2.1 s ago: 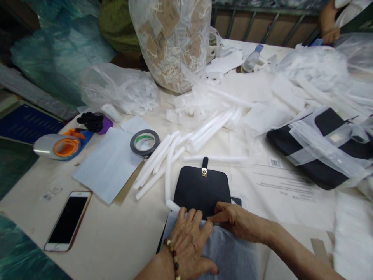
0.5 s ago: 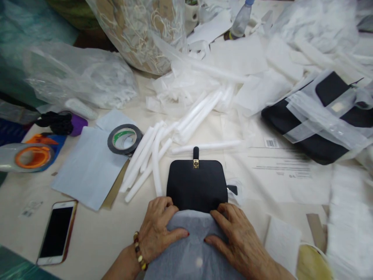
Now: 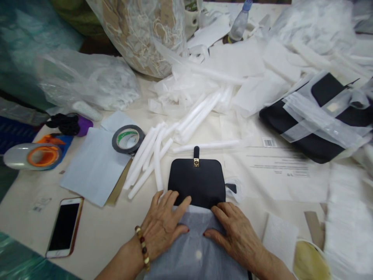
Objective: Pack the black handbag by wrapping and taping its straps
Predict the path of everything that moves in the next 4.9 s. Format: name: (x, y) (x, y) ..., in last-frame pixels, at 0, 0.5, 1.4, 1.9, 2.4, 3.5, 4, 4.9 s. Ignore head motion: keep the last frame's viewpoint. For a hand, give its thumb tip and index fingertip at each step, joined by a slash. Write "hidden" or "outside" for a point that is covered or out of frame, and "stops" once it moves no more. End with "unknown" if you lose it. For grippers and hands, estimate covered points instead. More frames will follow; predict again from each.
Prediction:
black handbag: (196, 222) (197, 238) (196, 269) (195, 271) (196, 262) outside outside outside
translucent tissue paper sheet: (195, 249) (194, 268) outside outside outside outside outside outside
left hand: (186, 224)/(190, 199) (200, 234)/(202, 212) (199, 268)/(204, 208) (202, 267)/(203, 207) (202, 271)/(204, 208) (200, 273)/(207, 223) (199, 275)/(204, 232) outside/(204, 274)
right hand: (207, 232)/(209, 215) (206, 234)/(210, 212) outside/(207, 238) outside/(220, 263) (222, 229)/(218, 205) (194, 241)/(197, 244) outside/(198, 268) outside

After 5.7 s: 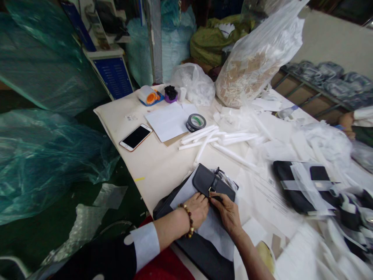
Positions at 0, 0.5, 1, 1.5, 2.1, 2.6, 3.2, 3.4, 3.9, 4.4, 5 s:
translucent tissue paper sheet: (209, 226) (210, 225) (208, 227) (206, 226) (209, 223) (208, 223) (208, 223) (207, 223) (206, 224) (203, 217) (202, 215)
left hand: (207, 213)/(209, 205) (206, 212)/(208, 205) (206, 212)/(205, 211) (202, 214)/(201, 213) (202, 216)/(204, 210) (202, 216)/(204, 210) (201, 216)/(204, 212) (201, 216)/(203, 211) (201, 217)/(202, 212) (208, 238)/(203, 223) (200, 251)/(207, 232)

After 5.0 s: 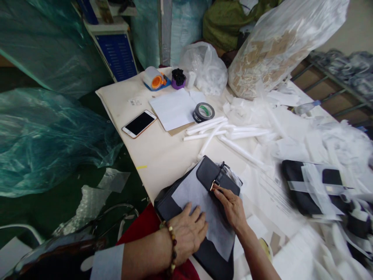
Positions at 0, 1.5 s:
left hand: (200, 244)/(208, 225) (195, 263)/(208, 228)
right hand: (216, 191)/(211, 186) (208, 205)/(206, 192)

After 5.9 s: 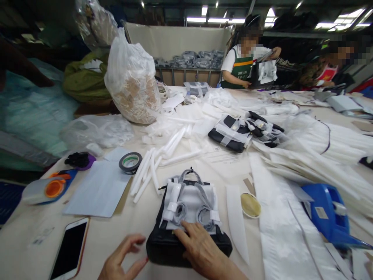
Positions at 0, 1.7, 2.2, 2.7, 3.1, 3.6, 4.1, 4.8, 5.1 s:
black handbag: (189, 219) (189, 210) (189, 210) (202, 208) (214, 205) (207, 203) (202, 201) (216, 193) (207, 196)
white foam strip: (236, 222) (246, 226) (243, 220) (243, 225) (243, 224) (241, 223) (223, 214) (220, 205) (220, 192)
right hand: (189, 256)/(177, 234) (239, 228)/(239, 233) (238, 227)/(244, 231) (238, 232)/(244, 238) (237, 230)/(243, 238) (237, 233)/(244, 240) (222, 229)/(225, 232) (216, 208)/(213, 211) (215, 193)/(211, 197)

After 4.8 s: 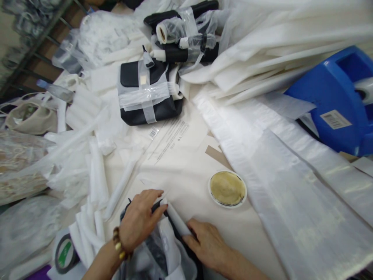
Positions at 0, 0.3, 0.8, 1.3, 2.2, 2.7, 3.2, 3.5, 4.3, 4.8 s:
black handbag: (157, 249) (158, 245) (158, 241) (154, 242) (154, 255) (148, 267) outside outside outside outside
white foam strip: (186, 232) (175, 216) (167, 211) (165, 214) (181, 237) (181, 250) (189, 258) (190, 262) (185, 256) (181, 245)
left hand: (168, 207)/(168, 199) (166, 202)/(165, 205) (164, 198)/(160, 207) (162, 201)/(162, 210) (162, 208)/(165, 207) (160, 210)/(163, 204) outside outside outside outside
right hand: (186, 236)/(187, 236) (174, 217)/(175, 221) (168, 224)/(171, 220) (165, 220)/(165, 223) (191, 245)/(190, 246) (194, 266)/(193, 267) (197, 273)/(197, 277) outside outside (197, 279)/(192, 279)

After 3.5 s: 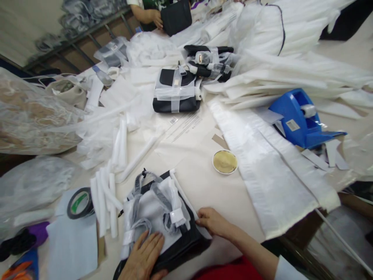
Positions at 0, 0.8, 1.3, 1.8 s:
white foam strip: (192, 210) (189, 204) (186, 200) (186, 201)
right hand: (198, 223)/(201, 224) (199, 220)/(194, 225) (196, 221)/(192, 222) (197, 223)/(197, 228)

